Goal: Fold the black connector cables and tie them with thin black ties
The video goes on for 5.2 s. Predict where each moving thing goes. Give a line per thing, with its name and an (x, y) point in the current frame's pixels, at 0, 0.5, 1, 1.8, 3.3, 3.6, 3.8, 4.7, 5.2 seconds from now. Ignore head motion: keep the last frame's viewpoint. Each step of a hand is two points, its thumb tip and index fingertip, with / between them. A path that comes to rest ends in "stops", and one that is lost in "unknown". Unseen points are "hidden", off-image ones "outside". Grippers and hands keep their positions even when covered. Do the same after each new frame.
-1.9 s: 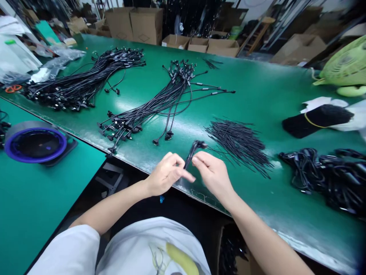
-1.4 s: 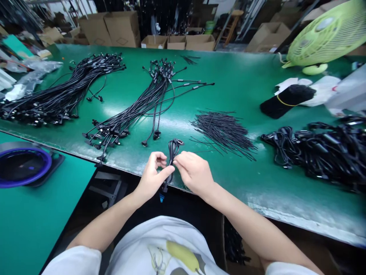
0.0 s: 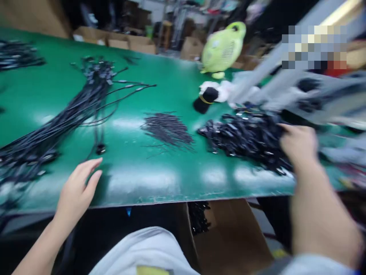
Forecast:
black connector cable: hidden hidden (67, 115) (2, 113) (95, 171) (98, 184) (99, 186) (118, 198) (122, 204)
left hand: (101, 173)/(103, 162) (64, 141)/(59, 131) (51, 145)/(61, 148) outside/(9, 170) (72, 188)/(94, 203) (99, 198)/(106, 201) (110, 196)/(112, 203) (116, 218)/(128, 224) (123, 200)/(133, 201)

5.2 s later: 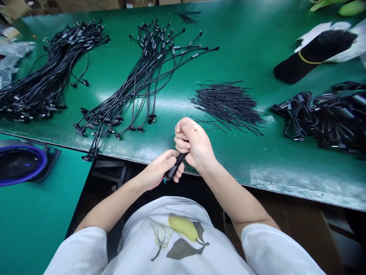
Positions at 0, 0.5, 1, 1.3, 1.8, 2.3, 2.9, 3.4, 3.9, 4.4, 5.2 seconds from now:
black connector cable: (178, 161) (188, 147) (188, 161) (189, 156) (186, 162) (184, 144) (179, 136) (176, 147) (166, 129) (165, 154) (177, 149)
left hand: (179, 158)/(183, 164) (180, 156)/(175, 168) (188, 162)/(181, 169) (193, 160)/(190, 162) (186, 164)/(181, 171) (182, 146)/(179, 157) (177, 141)/(181, 135) (170, 152)/(171, 137) (166, 146)/(166, 129) (148, 142)/(171, 152) (174, 157)/(177, 146)
right hand: (181, 118)/(180, 132) (186, 157)/(180, 153) (195, 162)/(195, 164) (201, 157)/(191, 146) (191, 161)/(195, 164) (222, 81)/(216, 83) (181, 147)/(180, 151) (174, 158)/(167, 154) (169, 144)/(171, 149) (167, 152)/(171, 161) (173, 153)/(181, 164)

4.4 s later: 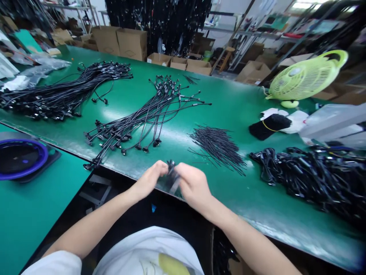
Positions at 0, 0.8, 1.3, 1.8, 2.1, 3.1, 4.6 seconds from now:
black connector cable: (172, 175) (181, 172) (188, 170) (196, 171) (189, 168) (189, 157) (185, 161)
left hand: (161, 161)/(175, 174) (178, 179)/(181, 170) (186, 173)/(187, 178) (193, 175)/(191, 186) (189, 174)/(188, 180) (181, 162)/(184, 150) (184, 163)/(183, 168)
right hand: (175, 173)/(176, 182) (180, 175)/(183, 187) (196, 164)/(192, 156) (203, 167)/(201, 156) (201, 167)/(210, 154) (196, 161)/(189, 154) (200, 163)/(193, 152)

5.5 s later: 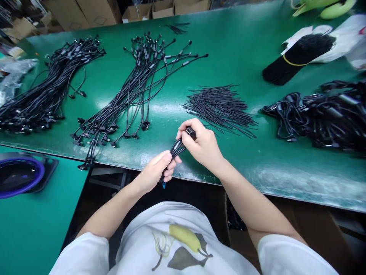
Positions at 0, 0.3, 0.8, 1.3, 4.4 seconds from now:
black connector cable: (176, 150) (171, 150) (153, 137) (156, 141) hidden
left hand: (172, 151)/(178, 160) (170, 145)/(176, 155) (147, 129)/(156, 135) (135, 125)/(152, 122) (112, 160)/(121, 159)
right hand: (183, 134)/(180, 131) (174, 139)/(169, 127) (162, 152)/(161, 140) (172, 155)/(165, 144) (167, 153)/(175, 149)

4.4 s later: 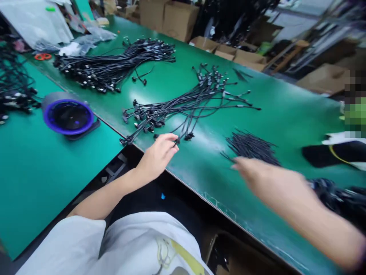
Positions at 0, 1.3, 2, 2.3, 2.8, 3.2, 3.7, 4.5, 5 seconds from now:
black connector cable: (192, 118) (193, 132) (213, 157) (211, 172) (216, 182) (195, 161) (193, 157) (207, 201) (206, 203)
left hand: (181, 151)/(183, 154) (167, 128)/(175, 122) (205, 159)/(197, 177) (207, 173)/(196, 186) (224, 188)/(209, 198) (201, 163)/(201, 171) (196, 159)/(199, 164) (216, 201)/(204, 211) (205, 203)/(199, 208)
right hand: (226, 171)/(228, 171) (253, 189)/(244, 186) (230, 160)/(220, 170) (230, 172)/(210, 171) (227, 161)/(213, 167) (205, 172)/(208, 159) (197, 178)/(193, 175) (215, 201)/(217, 209) (207, 208)/(211, 211)

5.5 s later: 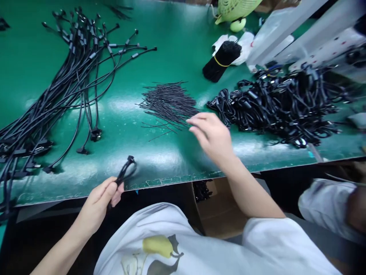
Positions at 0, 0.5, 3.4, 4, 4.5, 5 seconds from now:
black connector cable: (122, 175) (125, 172) (115, 164) (123, 181) (148, 176) (308, 88)
thin black tie: hidden (195, 122) (113, 173) hidden hidden hidden
left hand: (122, 181)/(125, 192) (126, 175)/(129, 186) (116, 190)/(129, 191) (120, 189)/(132, 180) (131, 181)/(140, 174) (126, 179)/(128, 165)
right hand: (186, 135)/(181, 132) (199, 123)/(197, 124) unknown

